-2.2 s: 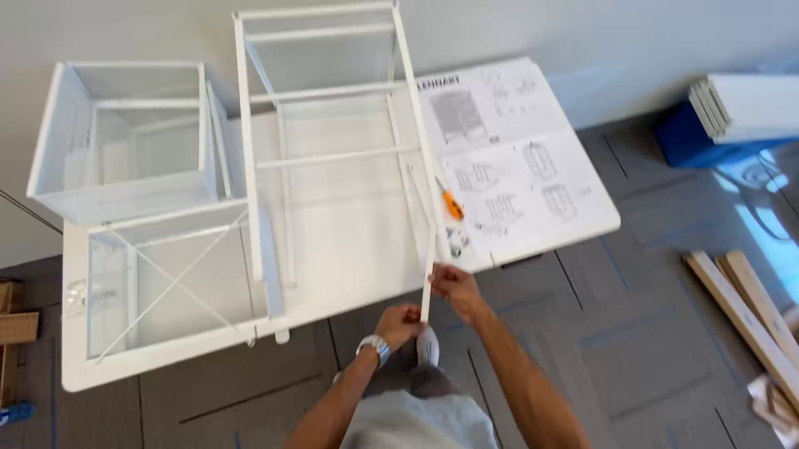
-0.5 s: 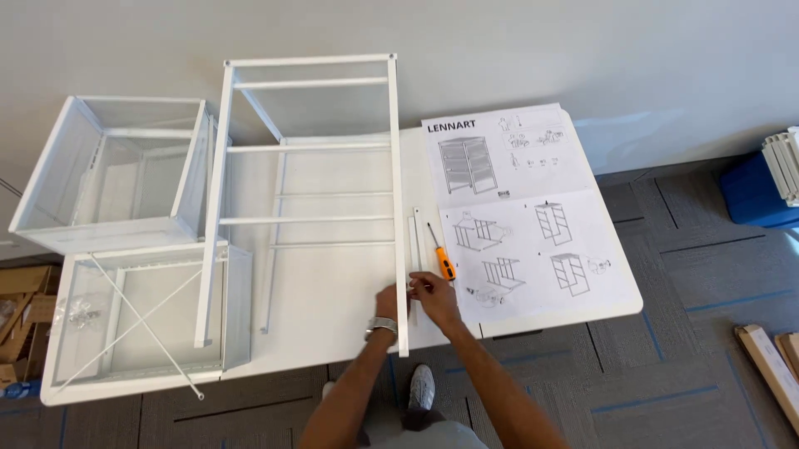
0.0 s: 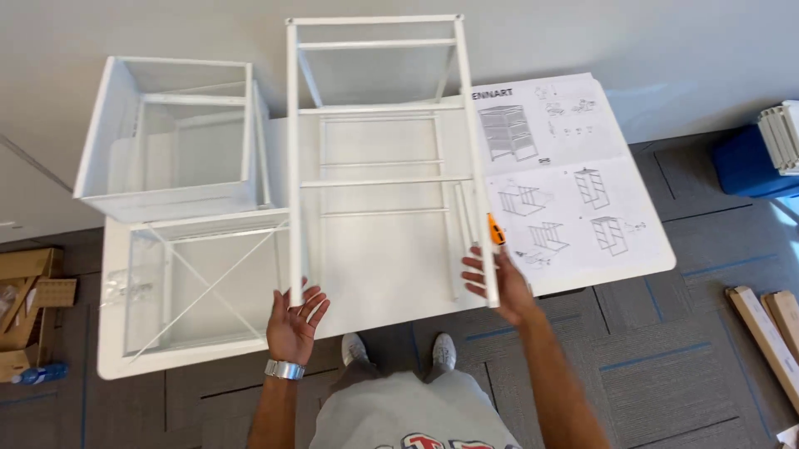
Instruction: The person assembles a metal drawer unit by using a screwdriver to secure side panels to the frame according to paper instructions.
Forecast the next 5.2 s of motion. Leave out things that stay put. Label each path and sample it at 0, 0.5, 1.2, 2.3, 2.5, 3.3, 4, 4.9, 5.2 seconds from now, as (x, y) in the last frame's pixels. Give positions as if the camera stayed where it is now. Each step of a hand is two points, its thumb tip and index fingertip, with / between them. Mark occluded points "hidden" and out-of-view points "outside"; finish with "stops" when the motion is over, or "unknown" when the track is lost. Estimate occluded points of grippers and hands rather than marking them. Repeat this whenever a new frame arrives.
orange-handled screwdriver: (493, 226) (493, 226) (493, 226) (514, 186) (537, 146) (354, 39) (272, 1) outside outside
white metal drawer unit frame: (385, 162) (386, 167) (392, 176) (385, 177) (385, 177) (381, 178) (374, 151) stops
left hand: (283, 290)/(303, 281) (304, 293)/(313, 280) (308, 323)/(316, 310) (281, 212)/(287, 204) (280, 177)/(283, 170) (289, 73)/(283, 64) (285, 70)/(280, 55) (286, 69)/(280, 62) (283, 70)/(288, 71)
right hand: (497, 251)/(471, 250) (502, 266)/(499, 251) (517, 259)/(493, 261) (521, 204)/(522, 197) (552, 164)/(549, 156) (378, 25)/(370, 32) (267, 5)/outside (265, 2)/outside outside

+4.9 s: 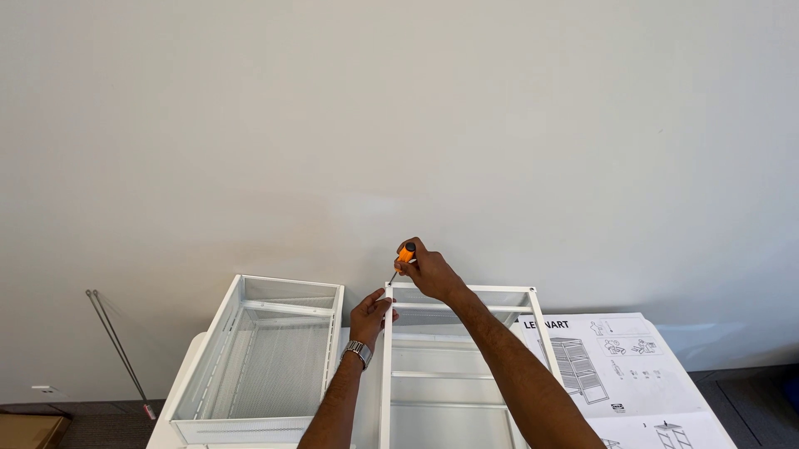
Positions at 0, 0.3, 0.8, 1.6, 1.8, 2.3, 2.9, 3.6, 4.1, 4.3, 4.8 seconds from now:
right hand: (398, 263)/(401, 255) (387, 260)/(393, 246) (396, 265)/(395, 261) (397, 255)/(411, 256) (395, 263)/(399, 259) (392, 271)/(384, 264) (400, 263)/(392, 256) (404, 270)/(395, 268) (402, 269)/(406, 260) (401, 264)/(398, 259) (404, 270)/(397, 265)

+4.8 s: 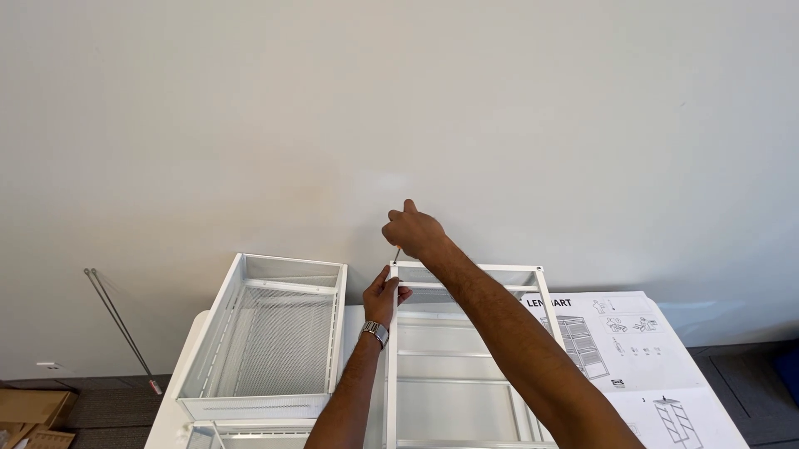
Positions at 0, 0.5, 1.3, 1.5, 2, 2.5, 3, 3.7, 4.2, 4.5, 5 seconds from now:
orange-handled screwdriver: (399, 248) (282, 287) (282, 287) (282, 287) (282, 287) (282, 287) (284, 286) (330, 246) (423, 244) (418, 245) (411, 243)
white metal drawer unit frame: (467, 362) (464, 363) (474, 378) (470, 380) (464, 373) (472, 354) (448, 334) (477, 364) (471, 386) stops
left hand: (396, 278)/(387, 267) (394, 277)/(385, 266) (401, 287)/(399, 283) (396, 289)/(395, 285) (385, 309)/(386, 298) (407, 319)/(397, 294) (352, 287)/(345, 269) (408, 293)/(402, 280) (399, 274)/(405, 274) stops
right hand: (407, 246)/(399, 241) (399, 252)/(394, 251) (403, 253)/(395, 251) (399, 263)/(394, 262) (380, 253)/(370, 247) (306, 289)/(305, 278) (295, 296)/(294, 282) (344, 249)/(343, 247) (424, 239)/(432, 226) (421, 241)/(426, 231) (417, 238)/(421, 227)

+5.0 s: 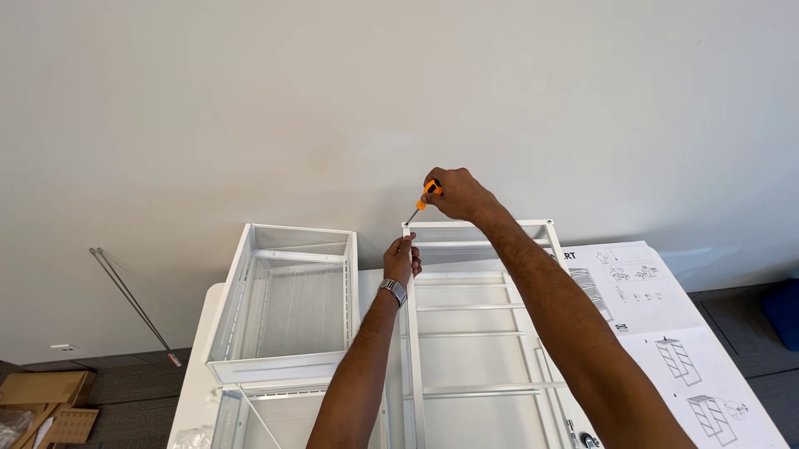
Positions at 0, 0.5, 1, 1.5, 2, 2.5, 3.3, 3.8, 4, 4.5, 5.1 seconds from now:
orange-handled screwdriver: (422, 202) (411, 208) (408, 215) (413, 214) (410, 215) (410, 213) (408, 213) (412, 212) (414, 211) (417, 211) (429, 205)
left hand: (407, 237)/(415, 235) (408, 237)/(415, 235) (407, 239)/(415, 236) (407, 241)/(415, 238) (405, 241)/(413, 238) (405, 241)/(414, 239) (405, 242)/(413, 240) (405, 242)/(412, 240) (405, 242)/(412, 240) (406, 245)/(387, 245) (404, 245)/(391, 246)
right hand: (426, 197)/(429, 187) (396, 198)/(411, 196) (409, 208)/(406, 196) (400, 209)/(414, 197) (404, 215)/(409, 199) (404, 214)/(413, 198) (414, 214)/(409, 209) (415, 214)/(418, 202) (420, 215)/(416, 198) (422, 215)/(421, 202) (433, 211)/(435, 199)

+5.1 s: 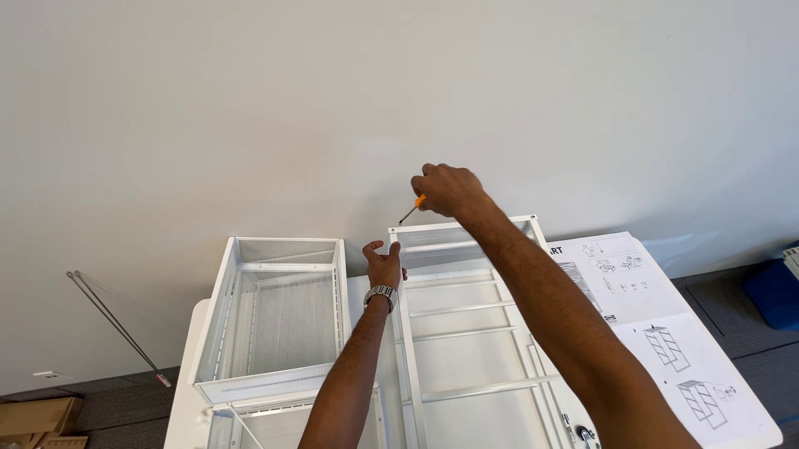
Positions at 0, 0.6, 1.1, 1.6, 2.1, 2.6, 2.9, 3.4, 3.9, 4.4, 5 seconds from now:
orange-handled screwdriver: (418, 202) (538, 230) (666, 306) (612, 386) (626, 379) (610, 255) (591, 206) (558, 191) (552, 188) (551, 185) (541, 196)
left hand: (396, 244)/(383, 245) (407, 265)/(392, 263) (405, 308)/(371, 290) (411, 321)/(373, 308) (410, 323)/(372, 310) (397, 288)/(365, 275) (401, 268)/(381, 258) (395, 272)/(388, 267) stops
right hand: (423, 208)/(425, 196) (543, 239)/(545, 227) (674, 312)/(675, 302) (612, 391)/(612, 385) (626, 384)/(627, 381) (610, 268)/(620, 258) (597, 203)/(608, 198) (558, 181)/(568, 178) (550, 177)/(559, 174) (545, 180)/(554, 173) (544, 192)/(549, 179)

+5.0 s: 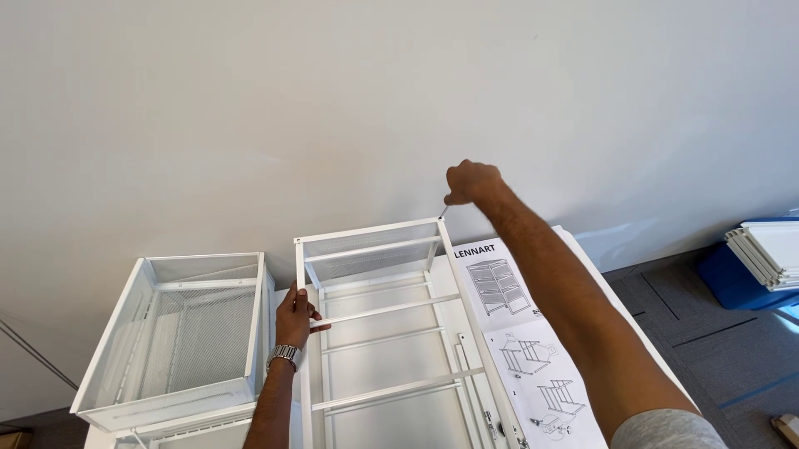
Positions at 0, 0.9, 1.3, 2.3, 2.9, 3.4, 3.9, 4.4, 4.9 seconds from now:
right hand: (448, 200)/(455, 187) (454, 200)/(458, 199) (458, 191)/(446, 202) (453, 201)/(459, 195) (445, 205)/(456, 196) (454, 204)/(465, 197) (446, 206)/(444, 190) (444, 199)/(450, 192) (452, 213)/(455, 197)

